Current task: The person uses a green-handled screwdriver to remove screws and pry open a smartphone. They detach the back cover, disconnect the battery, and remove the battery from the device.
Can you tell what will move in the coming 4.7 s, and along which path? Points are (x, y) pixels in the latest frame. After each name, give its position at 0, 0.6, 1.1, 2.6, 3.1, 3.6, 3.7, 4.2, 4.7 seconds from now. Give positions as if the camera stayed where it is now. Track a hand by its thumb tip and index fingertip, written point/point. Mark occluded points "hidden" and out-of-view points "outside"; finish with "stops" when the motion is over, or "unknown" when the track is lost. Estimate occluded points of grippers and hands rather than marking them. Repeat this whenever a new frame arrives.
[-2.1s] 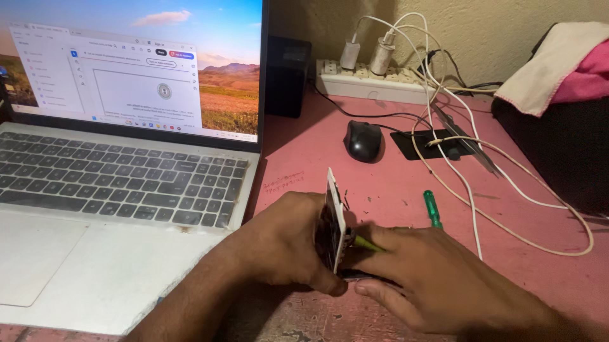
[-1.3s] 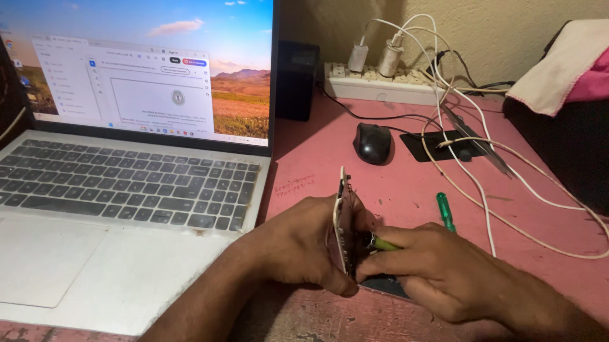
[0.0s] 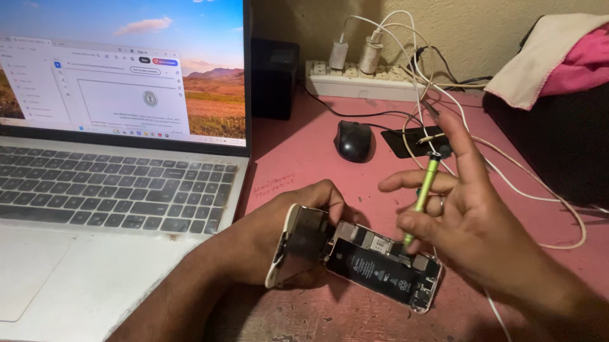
lime-green precision screwdriver: (422, 198) (414, 202) (392, 189) (469, 159) (444, 223) (454, 262) (460, 252) (498, 191) (461, 227)
opened smartphone: (376, 266) (389, 269) (387, 265) (369, 200) (375, 187) (364, 251) (361, 258) (357, 255) (351, 253)
left hand: (324, 285)/(329, 228) (345, 291)/(360, 221) (343, 288)/(356, 218) (336, 238)/(306, 186) (340, 243)/(318, 197) (344, 235)/(401, 244) (345, 198)/(417, 250) (315, 198)/(386, 222) (314, 190)/(385, 235)
right hand: (407, 212)/(445, 110) (394, 217)/(426, 158) (378, 202)/(407, 141) (465, 148)/(493, 105) (429, 171)/(403, 165) (422, 213)/(404, 210) (408, 215)/(390, 208) (526, 173)/(577, 132) (421, 236)/(436, 212)

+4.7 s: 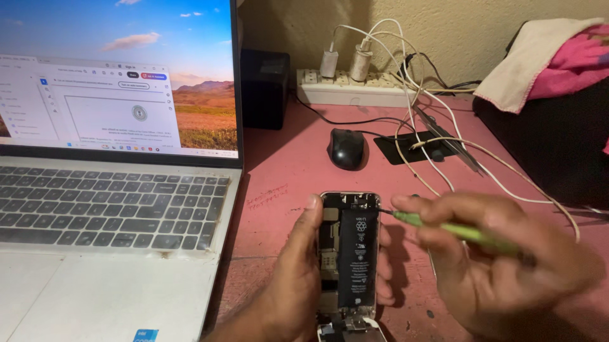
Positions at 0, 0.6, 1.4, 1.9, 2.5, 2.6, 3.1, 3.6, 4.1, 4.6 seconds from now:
lime-green precision screwdriver: (457, 231) (489, 196) (497, 201) (500, 203) (509, 212) (504, 221) (505, 223) (497, 289) (512, 212) (484, 230)
opened smartphone: (348, 261) (351, 268) (351, 273) (353, 274) (351, 276) (354, 276) (369, 280) stops
left hand: (309, 198)/(382, 241) (316, 202)/(391, 249) (315, 203)/(391, 248) (315, 209)/(386, 246) (314, 209)/(388, 247) (318, 210)/(388, 237) (330, 220)/(392, 251) (331, 216)/(396, 253) (337, 215)/(407, 261) (339, 214)/(415, 263)
right hand: (418, 241)/(431, 217) (474, 191)/(534, 134) (485, 193)/(541, 130) (486, 197)/(547, 136) (493, 207)/(554, 145) (486, 219)/(536, 157) (480, 221)/(575, 166) (496, 280)/(448, 259) (505, 218)/(562, 152) (441, 233)/(506, 178)

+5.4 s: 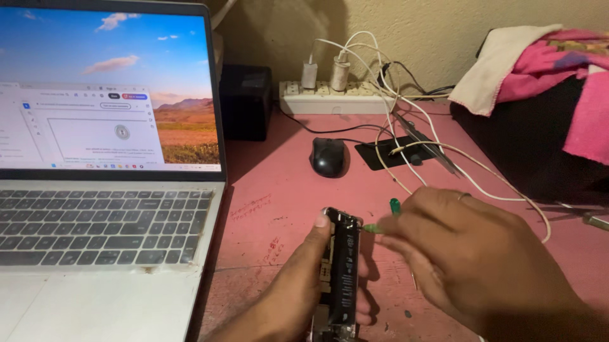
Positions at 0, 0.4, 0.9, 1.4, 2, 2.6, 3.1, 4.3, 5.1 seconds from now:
lime-green precision screwdriver: (375, 229) (370, 227) (366, 226) (384, 225) (388, 216) (368, 211) (384, 199) (437, 201) (364, 259)
opened smartphone: (339, 276) (331, 275) (318, 272) (318, 272) (311, 267) (330, 274) (312, 258) (319, 280) (321, 276)
left hand: (315, 215)/(358, 268) (309, 214)/(353, 273) (303, 210)/(342, 272) (324, 250)/(345, 260) (314, 279)/(323, 213) (348, 299)/(324, 245) (301, 265)/(346, 224) (323, 240)/(361, 224) (267, 196)/(351, 229)
right hand: (396, 260)/(392, 239) (390, 243)/(400, 222) (399, 260)/(369, 234) (387, 253)/(380, 206) (393, 223)/(383, 212) (381, 220)/(359, 203) (393, 207)/(386, 200) (445, 191)/(429, 190) (356, 299)/(368, 201)

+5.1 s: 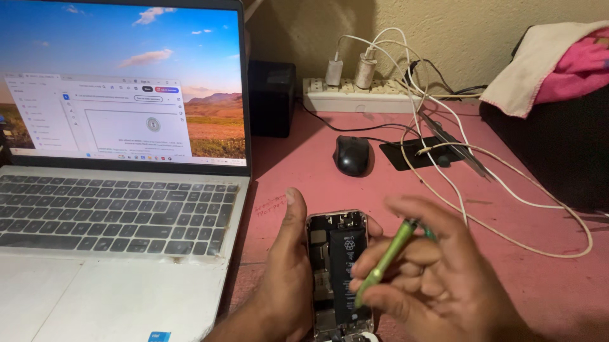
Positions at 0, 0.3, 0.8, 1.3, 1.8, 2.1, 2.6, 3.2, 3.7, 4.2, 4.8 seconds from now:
lime-green precision screwdriver: (385, 261) (384, 271) (386, 273) (373, 269) (378, 283) (378, 297) (363, 334) (369, 318) (386, 325) (372, 319) (380, 320)
opened smartphone: (339, 276) (341, 274) (341, 270) (340, 271) (341, 271) (342, 272) (345, 269) (340, 262) stops
left hand: (287, 192)/(370, 230) (294, 195)/(374, 224) (293, 197)/(365, 215) (293, 198)/(361, 214) (292, 198)/(363, 212) (293, 198)/(366, 213) (295, 196)/(370, 210) (289, 191)/(359, 205) stops
right hand: (375, 301)/(391, 202) (373, 306)/(392, 221) (369, 297)/(402, 225) (356, 300)/(373, 228) (362, 320)/(378, 240) (364, 327)/(375, 261) (417, 337)/(399, 335) (422, 324)/(403, 321) (427, 336)/(408, 321) outside outside

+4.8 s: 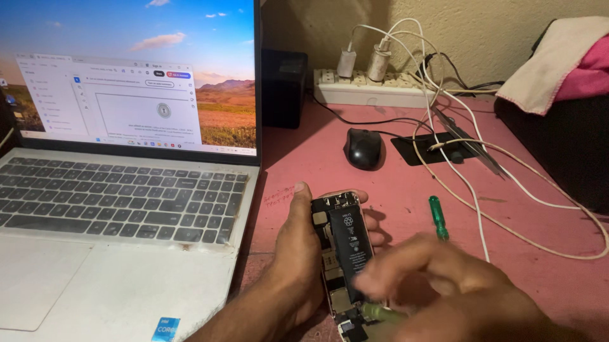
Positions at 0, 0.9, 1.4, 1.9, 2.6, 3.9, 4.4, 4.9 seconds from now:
lime-green precision screwdriver: (383, 314) (380, 294) (368, 304) (377, 299) (370, 307) (365, 317) (354, 319) (391, 275)
right hand: outside (405, 300)/(388, 273) (388, 302)/(377, 274) (399, 298)/(389, 269) (386, 316)/(375, 284) outside outside/(376, 337) outside/(390, 332)

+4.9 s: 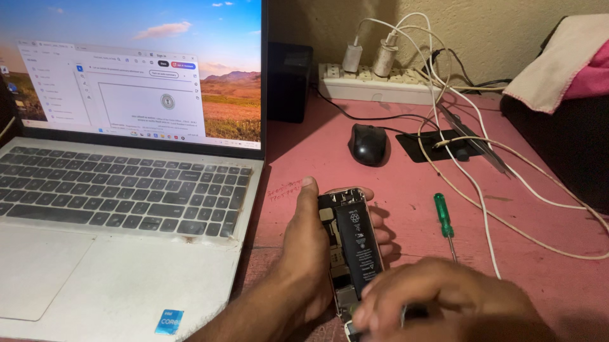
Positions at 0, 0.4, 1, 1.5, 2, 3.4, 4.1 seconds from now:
lime-green precision screwdriver: (393, 272) (420, 240) hidden hidden (448, 245) hidden (413, 278)
opened smartphone: (352, 253) (345, 239) (339, 236) (349, 236) (338, 232) stops
left hand: (305, 183)/(374, 201) (298, 175)/(356, 188) (317, 185)/(348, 185) (350, 199)/(364, 180) (301, 166)/(342, 164) (306, 176)/(346, 179) (291, 172)/(340, 173)
right hand: outside/(392, 328) (444, 227)/(431, 187) (357, 298)/(363, 275) (375, 290)/(367, 281) (406, 260)/(408, 262) (361, 288)/(361, 274) (370, 297)/(373, 284)

